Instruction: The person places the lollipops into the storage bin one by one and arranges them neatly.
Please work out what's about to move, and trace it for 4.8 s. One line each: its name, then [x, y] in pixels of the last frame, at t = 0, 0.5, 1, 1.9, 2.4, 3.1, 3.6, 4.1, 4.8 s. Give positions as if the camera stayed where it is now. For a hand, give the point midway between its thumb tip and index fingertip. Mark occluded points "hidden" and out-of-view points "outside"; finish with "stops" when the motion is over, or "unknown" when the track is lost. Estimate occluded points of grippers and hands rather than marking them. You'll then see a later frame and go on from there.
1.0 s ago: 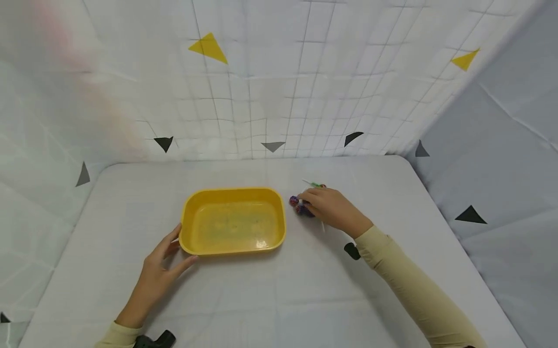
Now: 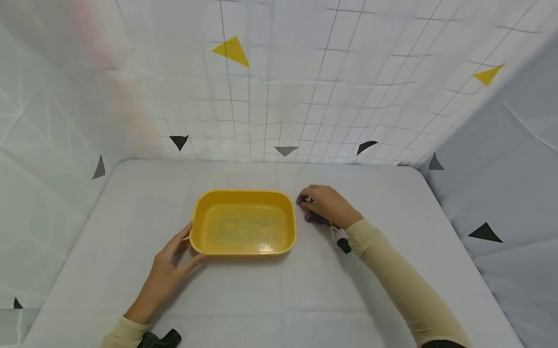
purple lollipop with white stick: [300, 201] [299, 197] [296, 198] [310, 193] [311, 194] [313, 188] [309, 185] [300, 187] [287, 192]
right hand: [306, 203] [303, 196] [298, 202] [311, 193] [313, 192] [316, 186] [313, 182] [305, 184] [292, 189]

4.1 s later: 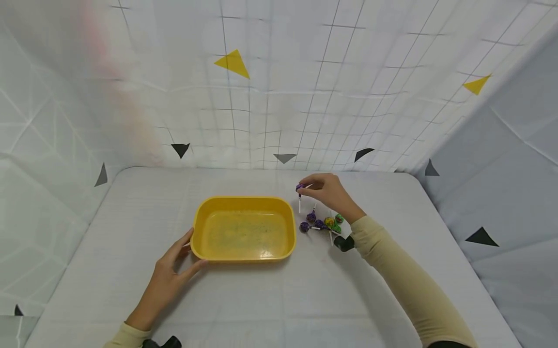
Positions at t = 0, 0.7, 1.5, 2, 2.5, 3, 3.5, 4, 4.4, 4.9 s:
purple lollipop with white stick: [299, 192] [287, 197] [274, 204] [269, 206] [263, 208] [257, 210] [250, 211] [243, 211] [237, 212] [232, 212]
right hand: [304, 189] [291, 194] [279, 201] [273, 203] [267, 206] [261, 208] [254, 209] [247, 209] [240, 210] [235, 210]

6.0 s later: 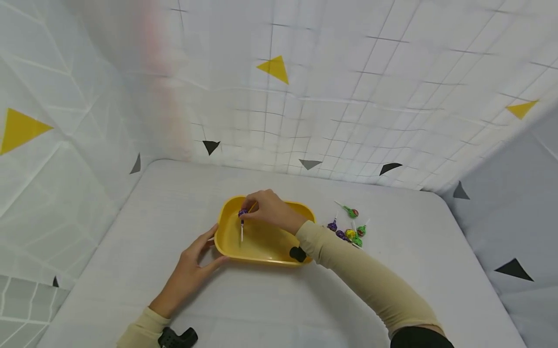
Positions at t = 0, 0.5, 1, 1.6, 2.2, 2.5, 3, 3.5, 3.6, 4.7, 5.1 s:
purple lollipop with white stick: [242, 218] [237, 221] [233, 222] stops
right hand: [246, 215] [242, 219] [236, 220] [231, 221] [232, 222] [233, 221] [238, 212] [255, 198] [260, 198] [307, 191] [322, 200]

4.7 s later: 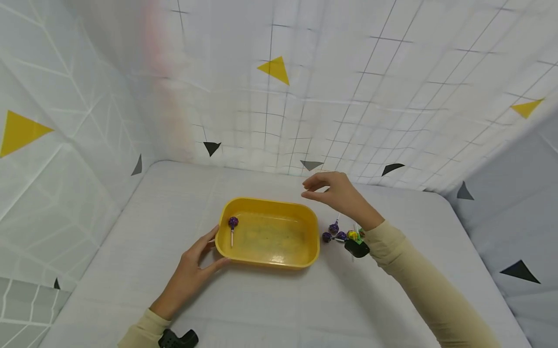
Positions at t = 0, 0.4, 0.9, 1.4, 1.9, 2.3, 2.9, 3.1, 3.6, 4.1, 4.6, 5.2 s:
purple lollipop with white stick: [327, 237] [327, 237] [327, 237] [327, 238] [326, 247] [325, 247] [325, 247] [325, 247] [327, 243] [328, 237] [328, 231] [318, 222]
right hand: [308, 192] [324, 201] [333, 223] [330, 235] [331, 242] [327, 245] [327, 245] [328, 244] [329, 241] [331, 234] [331, 227] [323, 221]

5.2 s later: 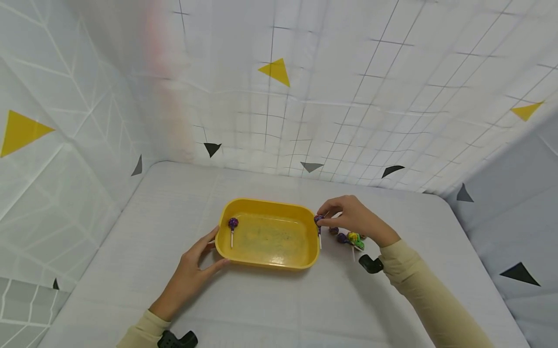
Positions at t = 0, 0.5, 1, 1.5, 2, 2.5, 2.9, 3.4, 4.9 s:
purple lollipop with white stick: [318, 224] [312, 221] [301, 221] [289, 222] [282, 223] [276, 222] [270, 222] [261, 221] [243, 230]
right hand: [323, 223] [316, 220] [305, 218] [294, 221] [288, 221] [281, 220] [275, 220] [266, 218] [247, 226]

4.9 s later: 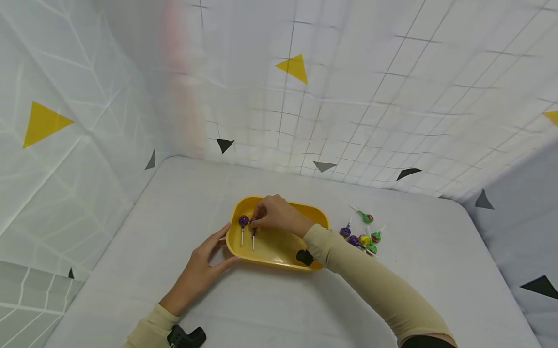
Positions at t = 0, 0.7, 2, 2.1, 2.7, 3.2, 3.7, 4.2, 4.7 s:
right hand: [258, 224] [256, 223] [260, 222] [261, 221] [273, 214] [295, 217] [323, 220] [347, 227] [357, 240]

